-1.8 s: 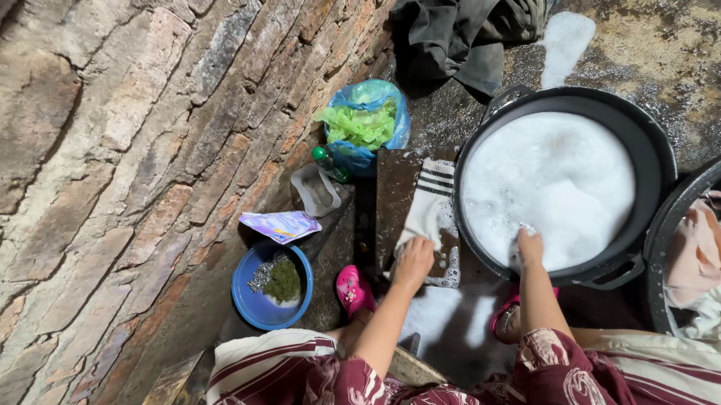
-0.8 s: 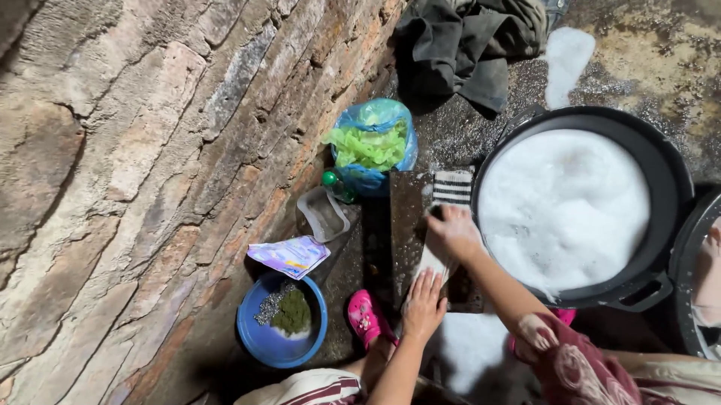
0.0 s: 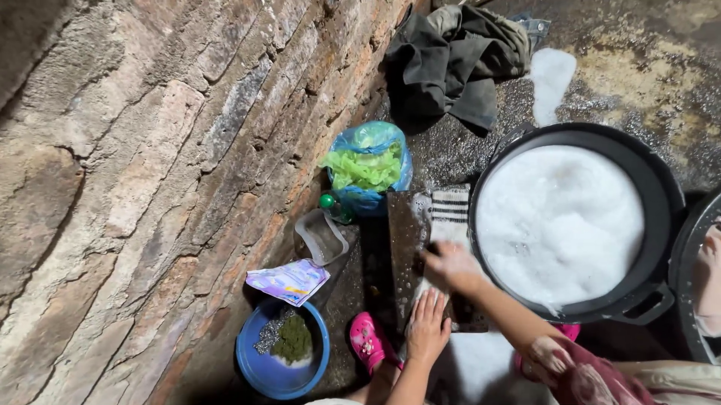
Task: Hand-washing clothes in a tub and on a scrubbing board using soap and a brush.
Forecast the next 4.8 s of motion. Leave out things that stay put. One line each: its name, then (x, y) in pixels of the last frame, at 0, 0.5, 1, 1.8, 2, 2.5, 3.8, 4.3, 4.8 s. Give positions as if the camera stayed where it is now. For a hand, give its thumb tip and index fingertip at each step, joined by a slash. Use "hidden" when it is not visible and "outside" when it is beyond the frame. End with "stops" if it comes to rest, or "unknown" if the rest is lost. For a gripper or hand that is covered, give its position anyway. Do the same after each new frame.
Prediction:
white sock with black stripes: (444, 245) (440, 252) (441, 270) (430, 257) (428, 259) (428, 264) (434, 261) (435, 264) (444, 264)
dark scrubbing brush: (437, 255) (438, 240) (518, 249) (435, 248) (440, 233) (437, 215) (450, 205) (444, 206) (444, 203)
left hand: (448, 319)/(440, 294) (448, 320)/(441, 294) (417, 310)/(418, 309) (451, 296)/(446, 280) (455, 293)/(452, 275) (449, 288)/(447, 268) (446, 291)/(447, 275) (451, 291)/(450, 272) (462, 308)/(452, 278)
right hand: (434, 266)/(418, 252) (436, 256)/(423, 237) (512, 247)/(518, 241) (436, 256)/(435, 240) (435, 247)/(432, 227) (436, 229)/(431, 212) (438, 216)/(438, 201) (439, 223)/(435, 203) (438, 200)/(439, 188)

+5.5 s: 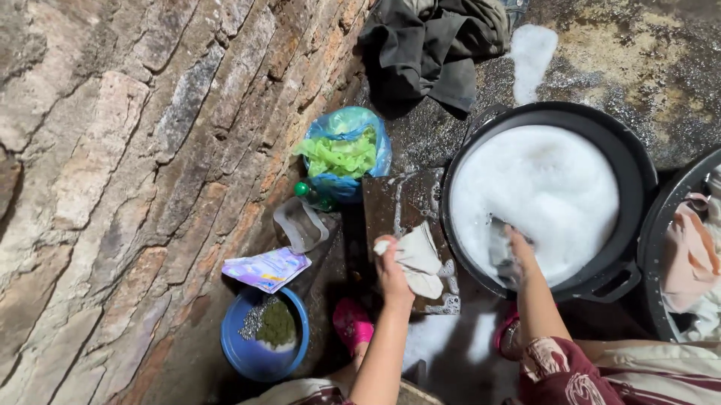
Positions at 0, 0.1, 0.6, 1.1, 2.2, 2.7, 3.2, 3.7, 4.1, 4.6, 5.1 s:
white sock with black stripes: (417, 258) (412, 269) (414, 283) (431, 248) (426, 247) (424, 244) (410, 260) (413, 259) (413, 257) (412, 259) (440, 259)
dark scrubbing brush: (499, 242) (496, 239) (459, 248) (416, 258) (430, 192) (500, 223) (417, 207) (424, 210) (419, 204) (422, 203) (526, 225)
left hand: (390, 246)/(393, 242) (376, 260)/(385, 255) (404, 273)/(399, 266) (418, 281)/(416, 275) (421, 284)/(427, 260) (433, 262)/(435, 256) (427, 278)/(428, 268) (433, 280)/(435, 268) (433, 276)/(432, 271) (431, 279)/(432, 268) (422, 253)/(420, 246)
right hand: (506, 226)/(506, 229) (505, 223)/(497, 219) (415, 263)/(412, 250) (411, 271)/(407, 259) (425, 190)/(425, 179) (498, 215)/(496, 209) (412, 214)/(413, 204) (421, 218)/(418, 204) (419, 213)/(416, 203) (419, 210)/(415, 197) (513, 225)/(518, 222)

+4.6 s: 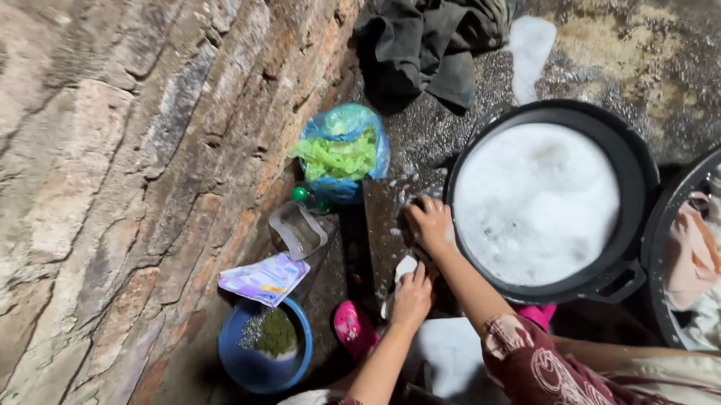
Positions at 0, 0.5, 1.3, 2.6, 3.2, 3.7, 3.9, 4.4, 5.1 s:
white sock with black stripes: (406, 269) (435, 270) (419, 254) (409, 244) (408, 233) (413, 251) (415, 247) (407, 242) (407, 237)
dark scrubbing brush: (416, 211) (519, 231) (416, 213) (408, 199) (511, 235) (510, 251) (502, 247) (418, 229) (414, 205)
left hand: (425, 289)/(426, 278) (417, 264)/(415, 256) (422, 278)/(419, 261) (412, 276)/(406, 271) (413, 238)/(405, 218) (421, 295)/(412, 279) (418, 280)/(405, 259) (424, 277)/(418, 257) (421, 278)/(420, 263)
right hand: (412, 219)/(408, 206) (506, 230)/(511, 227) (415, 219)/(415, 206) (406, 195)/(412, 188) (501, 237)/(502, 237) (511, 229)/(509, 226) (489, 234)/(491, 227) (410, 239)/(407, 227) (407, 223)/(404, 206)

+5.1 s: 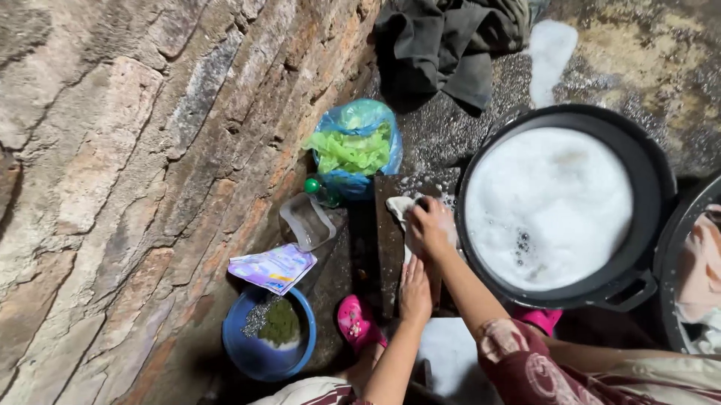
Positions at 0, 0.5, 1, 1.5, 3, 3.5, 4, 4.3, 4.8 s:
white sock with black stripes: (412, 243) (413, 247) (412, 248) (425, 264) (483, 266) (483, 264) (493, 261) (499, 262) (478, 269)
dark scrubbing brush: (422, 210) (422, 211) (420, 198) (426, 195) stops
left hand: (426, 284)/(425, 270) (427, 285)/(427, 268) (424, 286)/(424, 271) (415, 287)/(404, 266) (487, 244)/(500, 257) (497, 248)/(516, 251) (484, 245)/(504, 244) (488, 246)/(504, 241) (483, 235)/(499, 236)
right hand: (414, 228)/(412, 212) (413, 226)/(415, 213) (415, 215)/(417, 198) (436, 236)/(431, 224) (491, 253)/(490, 258) (496, 261)/(489, 268) (522, 240)/(514, 254) (530, 236)/(516, 250) (498, 254)/(494, 258)

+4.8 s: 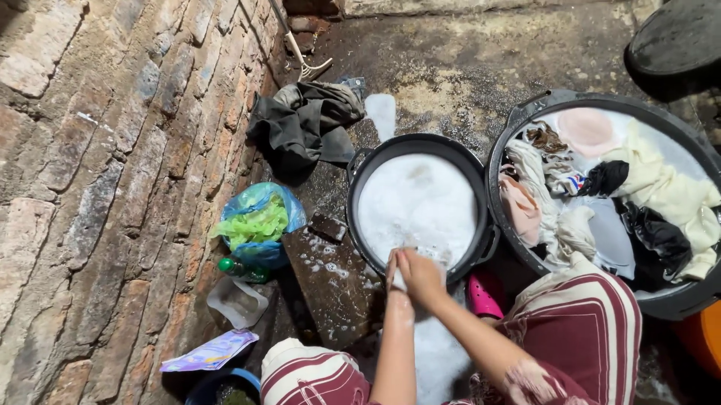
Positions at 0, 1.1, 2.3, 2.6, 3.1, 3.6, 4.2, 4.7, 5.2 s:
white sock with black stripes: (400, 276) (407, 268) (408, 266) (412, 267) (421, 245) (433, 252) (418, 282) (405, 269) (407, 269)
left hand: (395, 248)/(408, 243) (397, 257)/(411, 251) (401, 253)/(417, 248) (399, 252)/(413, 254) (423, 246)/(413, 235) (416, 268)/(399, 258) (403, 259)/(420, 262) (395, 249)/(406, 252) (401, 247)/(414, 246)
right hand: (400, 255)/(404, 260) (411, 231)/(412, 245) (404, 237)/(408, 250) (413, 234)/(417, 241) (427, 230)/(424, 223) (429, 262)/(431, 253) (406, 247)/(413, 256) (405, 260)/(409, 254) (405, 249)/(411, 255)

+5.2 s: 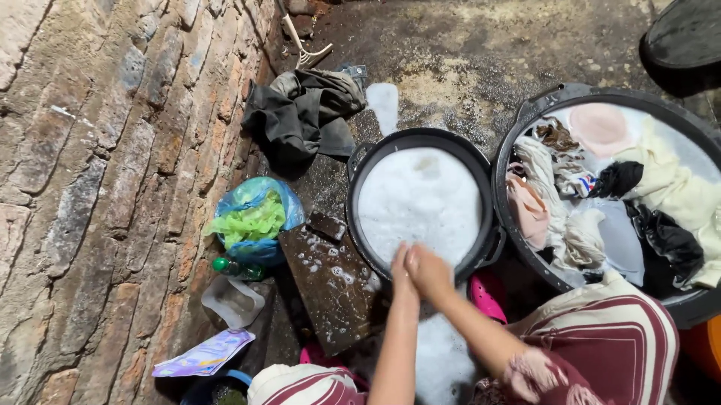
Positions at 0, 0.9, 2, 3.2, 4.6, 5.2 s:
white sock with black stripes: (409, 266) (411, 265) (407, 280) (428, 272) (547, 207) (590, 200)
left hand: (405, 244)/(418, 243) (403, 257)/(402, 253) (402, 249)/(410, 247) (424, 256)/(432, 258) (466, 251)/(448, 232) (395, 249)/(377, 242)
right hand: (409, 246)/(415, 253) (425, 251)/(432, 236) (405, 265)/(406, 268) (427, 236)/(424, 248) (550, 235)/(520, 214) (420, 223)/(432, 212)

